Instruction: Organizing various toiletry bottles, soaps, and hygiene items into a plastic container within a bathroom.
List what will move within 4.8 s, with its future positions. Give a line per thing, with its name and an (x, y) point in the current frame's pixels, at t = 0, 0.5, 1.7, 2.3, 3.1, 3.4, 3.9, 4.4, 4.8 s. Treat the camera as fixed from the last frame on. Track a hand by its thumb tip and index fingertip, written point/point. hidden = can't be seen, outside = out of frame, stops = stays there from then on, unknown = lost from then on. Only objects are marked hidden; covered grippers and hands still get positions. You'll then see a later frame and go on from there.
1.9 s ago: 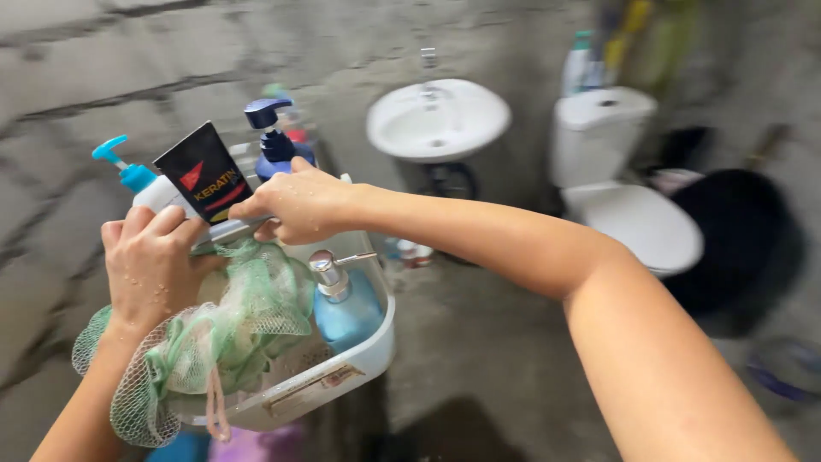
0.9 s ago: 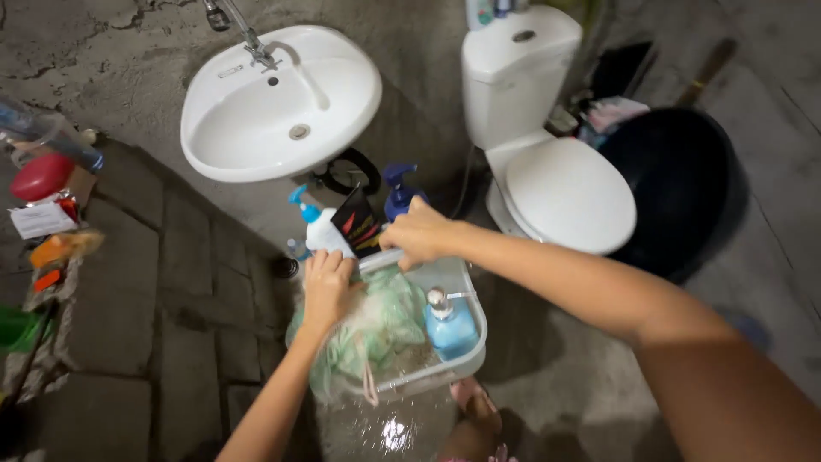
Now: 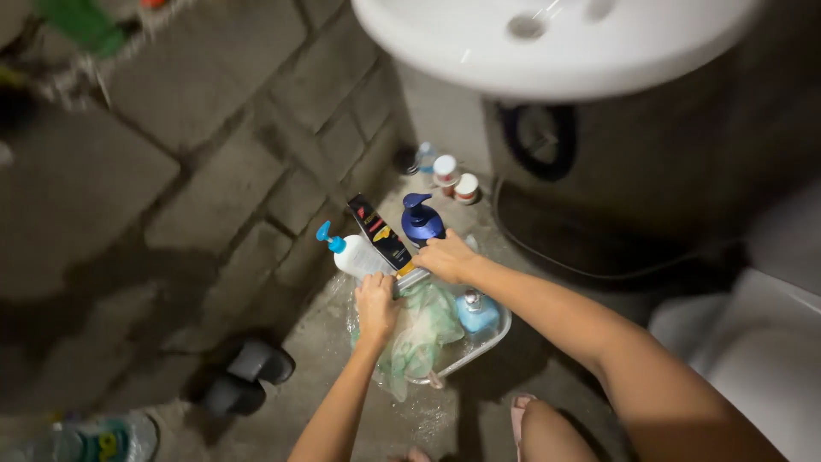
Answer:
translucent plastic caddy: (443, 314) (440, 326) (440, 334) stops
green mesh bath loofah: (417, 331) (432, 338) (472, 330) (402, 292) (345, 307) (306, 315) (270, 346) (275, 345) (286, 344)
dark blue pump bottle: (422, 223) (414, 273) (434, 308) (434, 308) (416, 299) (389, 313) (341, 351) stops
black keratin tube: (380, 235) (391, 290) (369, 356) stops
white bottle with turquoise pump: (355, 255) (367, 302) (407, 332) stops
left hand: (401, 304)/(394, 284) (412, 316)/(402, 306) (451, 290)/(450, 292) (382, 270)/(375, 251) (317, 283)/(311, 271) (280, 299)/(276, 286) (248, 337)/(238, 326) (257, 332)/(249, 327) (271, 328)/(261, 329)
right hand: (432, 266)/(425, 269) (426, 285)/(421, 285) (450, 279)/(445, 275) (422, 240)/(416, 236) (415, 251)/(418, 240) (381, 242)/(384, 229) (331, 321)/(324, 310) (321, 317)/(313, 307) (300, 304)/(306, 306)

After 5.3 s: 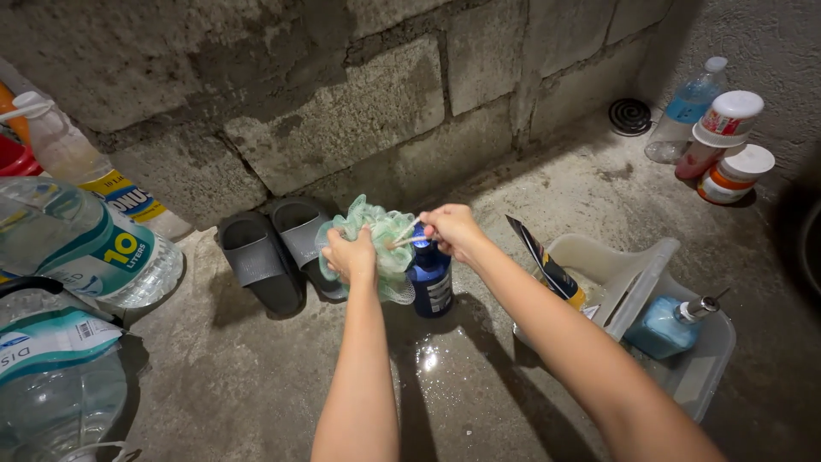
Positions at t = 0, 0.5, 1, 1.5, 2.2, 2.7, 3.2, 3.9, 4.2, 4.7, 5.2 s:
green mesh bath loofah: (375, 246) (384, 250) (397, 275) stops
dark blue pump bottle: (431, 278) (431, 278) (442, 277) (457, 266) stops
black keratin tube: (545, 263) (545, 263) (545, 263) (571, 291) (781, 202) (761, 227) (537, 228) (505, 289) (509, 299) stops
white bottle with turquoise pump: (532, 310) (532, 310) (532, 310) (532, 310) (532, 310) (532, 310) (534, 298) (564, 250) (518, 278) (539, 284) (539, 284)
small blue bottle with white cap: (564, 338) (564, 338) (564, 338) (564, 338) (564, 338) (564, 338) (564, 338) (564, 338) (564, 338) (566, 334) (544, 293)
round yellow-lidded jar: hidden hidden hidden hidden (590, 312) (590, 312) (590, 312) (590, 312) (590, 312) (590, 312) (568, 318)
left hand: (369, 228)/(341, 229) (376, 235)/(346, 236) (376, 228)/(353, 231) (506, 206)/(506, 196) (606, 229)/(590, 208) (539, 228)/(534, 211) (486, 235)/(481, 220) (467, 283)/(465, 260) (461, 281)/(462, 261) (547, 333)/(544, 307) (523, 267)/(516, 256)
right hand: (422, 215)/(428, 222) (433, 230)/(430, 228) (439, 243)/(437, 219) (503, 247)/(520, 237) (631, 152)/(623, 156) (530, 191)/(531, 159) (510, 276)/(515, 253) (516, 210)/(516, 207) (480, 252)/(486, 243) (550, 280)/(553, 267) (541, 325)/(529, 295)

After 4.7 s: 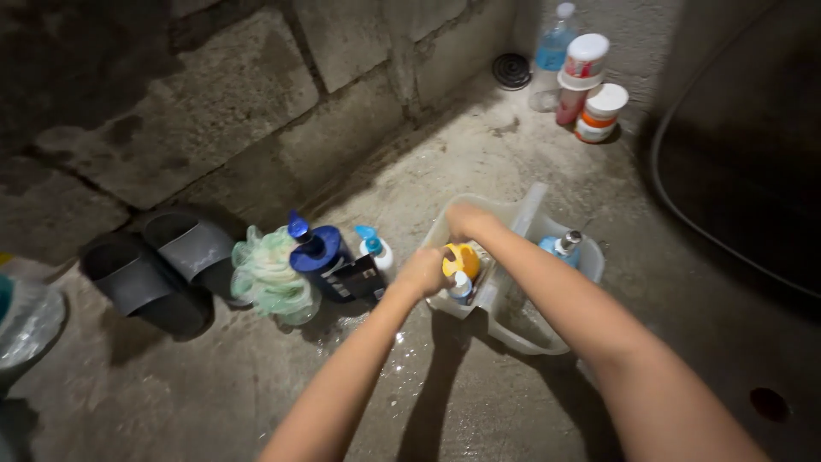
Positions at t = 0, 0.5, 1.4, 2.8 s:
small blue bottle with white cap: (460, 286) (424, 254) (360, 306) hidden
round yellow-lidded jar: (463, 262) (455, 272) (405, 304) (400, 318)
left hand: (451, 289)/(448, 264) (413, 232)/(407, 223) (349, 304)/(355, 286) (412, 259)/(411, 254)
right hand: (455, 237)/(458, 224) (453, 282)/(442, 255) (411, 327)/(393, 273) (456, 282)/(455, 276)

